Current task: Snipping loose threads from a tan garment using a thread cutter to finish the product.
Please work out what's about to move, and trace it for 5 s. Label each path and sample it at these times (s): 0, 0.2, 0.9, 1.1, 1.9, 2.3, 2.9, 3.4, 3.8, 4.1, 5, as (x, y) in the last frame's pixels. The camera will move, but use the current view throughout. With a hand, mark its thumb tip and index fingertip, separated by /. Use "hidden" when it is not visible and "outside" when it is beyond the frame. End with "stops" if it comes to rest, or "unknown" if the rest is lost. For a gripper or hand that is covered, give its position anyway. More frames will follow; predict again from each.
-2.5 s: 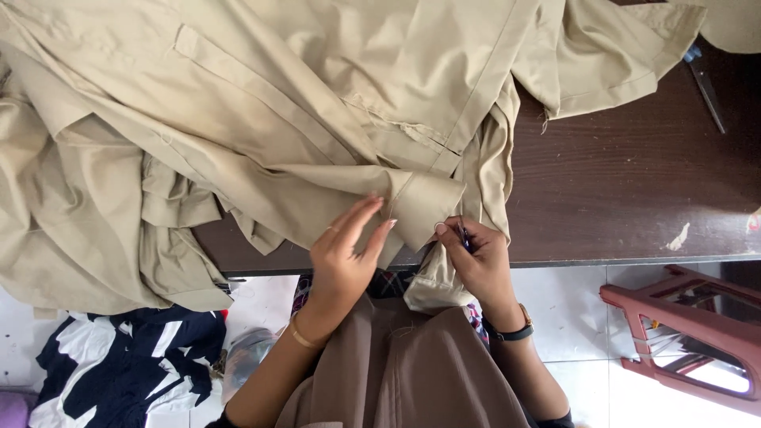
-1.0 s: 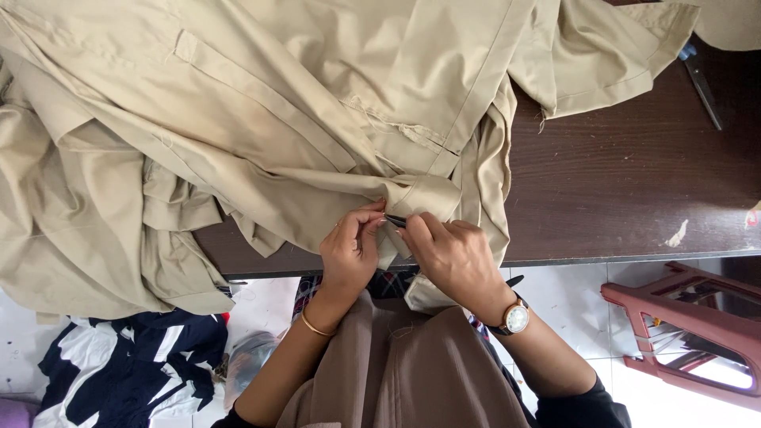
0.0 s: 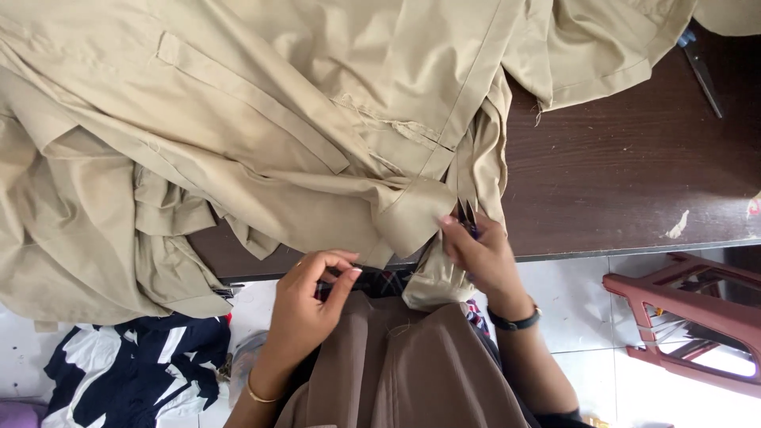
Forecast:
dark blue thread cutter: (468, 222) (445, 242) (455, 243) (449, 247) (453, 247) (438, 251) stops
left hand: (353, 272)/(349, 275) (362, 261)/(352, 255) (405, 253)/(393, 221) (406, 251)/(394, 224) (323, 239)/(335, 247) (350, 252)/(342, 235) (339, 243)/(345, 253) (370, 252)/(372, 248) (372, 247)/(373, 249) (365, 255)/(371, 257) (368, 257)/(370, 261)
right hand: (442, 216)/(462, 253) (417, 246)/(416, 252) (419, 248)/(414, 226) (420, 248)/(406, 233) (427, 248)/(414, 236) (415, 255)/(403, 234) stops

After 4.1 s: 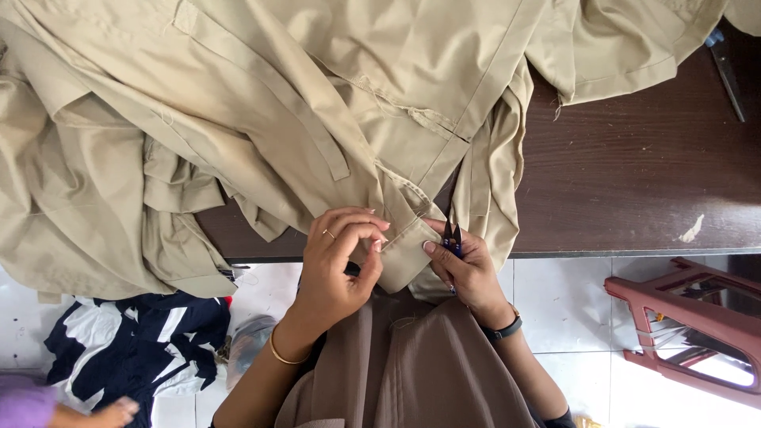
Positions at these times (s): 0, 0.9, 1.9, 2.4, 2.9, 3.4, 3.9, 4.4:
dark blue thread cutter: (452, 239) (450, 238) (468, 237) (413, 227) (407, 225) (405, 226) (405, 231) (422, 235)
left hand: (377, 242)/(383, 244) (381, 244)/(383, 248) (402, 227)/(398, 200) (397, 230)/(389, 198) (394, 228)/(388, 197) (389, 227)/(387, 199) (390, 232)/(385, 203) (385, 230)/(384, 213)
right hand: (428, 245)/(419, 221) (427, 243)/(417, 222) (460, 232)/(448, 210) (402, 236)/(415, 232) (399, 232)/(409, 232) (397, 229)/(405, 235) (402, 236)/(407, 245) (416, 240)/(424, 253)

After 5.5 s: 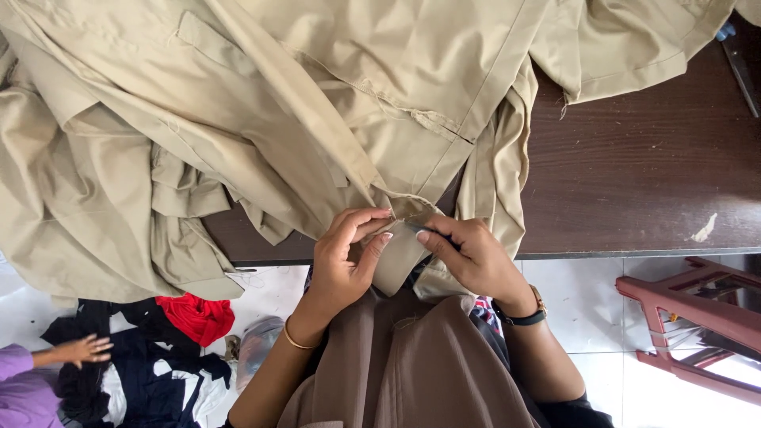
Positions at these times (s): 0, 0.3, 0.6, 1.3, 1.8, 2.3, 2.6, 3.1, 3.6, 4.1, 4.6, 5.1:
tan long-sleeved shirt: (358, 88) (360, 89) (358, 91) (362, 90) (367, 89) (370, 90) (371, 89) (368, 91) (369, 89) (369, 89) (373, 86) (378, 88)
dark blue thread cutter: (426, 229) (448, 218) (415, 232) (423, 224) (446, 263) (403, 246) (403, 243) (406, 241) (396, 241) (394, 238) (409, 253) (474, 225)
left hand: (389, 233)/(387, 220) (374, 246)/(372, 223) (379, 264)/(352, 225) (434, 311)/(388, 247) (381, 285)/(377, 247) (353, 251)/(380, 234) (346, 245)/(375, 258) (344, 238)/(377, 239) (344, 241)/(330, 281) (351, 246)/(331, 281) (358, 252)/(344, 289) (364, 265)/(381, 245)
right hand: (423, 235)/(426, 248) (427, 219)/(434, 236) (382, 236)/(379, 233) (395, 225)/(410, 252) (428, 272)/(420, 258) (395, 253)/(399, 236) (394, 250)/(400, 235) (396, 247)/(402, 236) (392, 247)/(402, 232) (392, 241)/(399, 234) (377, 251)/(380, 233) (444, 221)/(457, 263)

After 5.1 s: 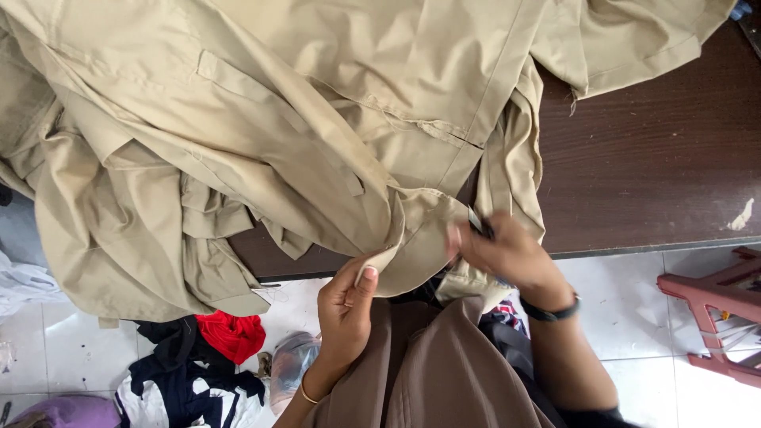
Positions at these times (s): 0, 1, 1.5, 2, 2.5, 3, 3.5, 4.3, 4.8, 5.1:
dark blue thread cutter: (479, 225) (461, 211) (440, 214) (513, 200) (443, 217) (487, 193) (473, 190) (405, 245) (415, 274) (387, 241)
left hand: (371, 270)/(387, 250) (408, 287)/(423, 261) (427, 287)/(430, 268) (427, 301)/(404, 258) (344, 226)/(357, 248) (328, 187)/(334, 211) (325, 181)/(318, 155) (351, 211)/(357, 235) (351, 215)/(354, 246) (344, 219)/(355, 249)
right hand: (449, 223)/(465, 264) (427, 215)/(439, 231) (409, 206)/(412, 200) (490, 174)/(506, 221) (429, 219)/(428, 210) (461, 195)/(461, 199) (432, 197)/(443, 188) (373, 244)/(390, 238) (384, 290)/(382, 291) (369, 226)/(373, 221)

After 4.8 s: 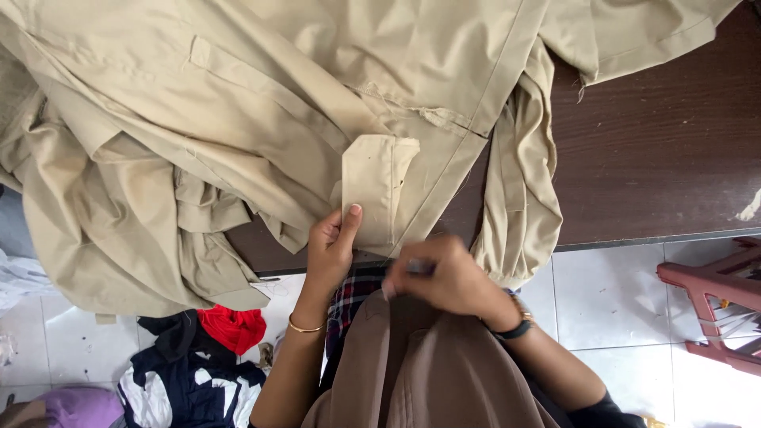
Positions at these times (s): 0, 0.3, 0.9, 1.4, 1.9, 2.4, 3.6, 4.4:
dark blue thread cutter: (419, 269) (390, 234) (400, 274) (433, 214) (415, 214) (417, 217) (457, 215) (475, 260)
left hand: (352, 208)/(355, 239) (345, 212)/(356, 242) (397, 172)/(382, 141) (377, 194)/(389, 220) (375, 211)/(398, 221) (378, 217)/(400, 229) (402, 230)/(406, 234) (403, 233)/(392, 232)
right hand: (387, 285)/(385, 286) (371, 220)/(375, 214) (371, 279)/(411, 284) (425, 217)/(415, 209) (410, 219)/(411, 217) (412, 223)/(411, 220) (415, 216)/(418, 211) (471, 274)/(461, 255)

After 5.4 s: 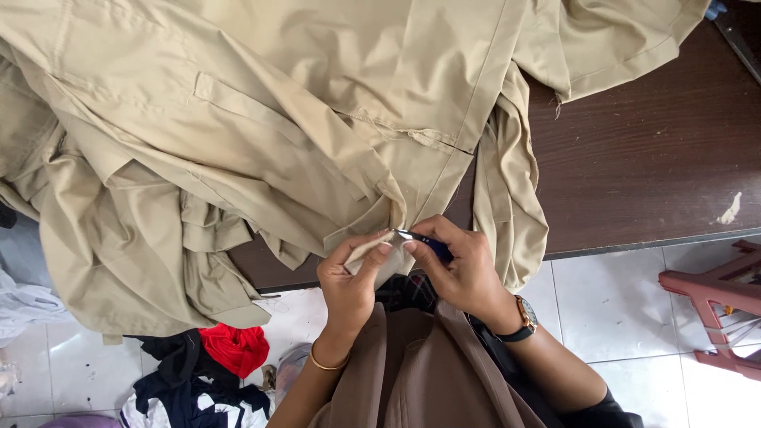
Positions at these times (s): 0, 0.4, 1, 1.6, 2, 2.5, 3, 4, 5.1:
dark blue thread cutter: (422, 241) (416, 241) (424, 239) (422, 235) (419, 237) (431, 243) (437, 243) (443, 225) (478, 228)
left hand: (389, 241)/(386, 236) (383, 239)/(390, 232) (382, 241)/(387, 236) (377, 242)/(389, 241) (388, 241)/(384, 233) (391, 241)/(396, 245) (389, 247)/(395, 252) (402, 273)/(387, 267) (424, 218)/(422, 201)
right hand: (407, 238)/(407, 240) (402, 244)/(410, 231) (413, 245)/(417, 233) (413, 240)/(417, 229) (411, 241)/(413, 231) (417, 247)/(416, 244) (422, 246)/(421, 246) (425, 230)/(424, 237) (452, 239)/(466, 248)

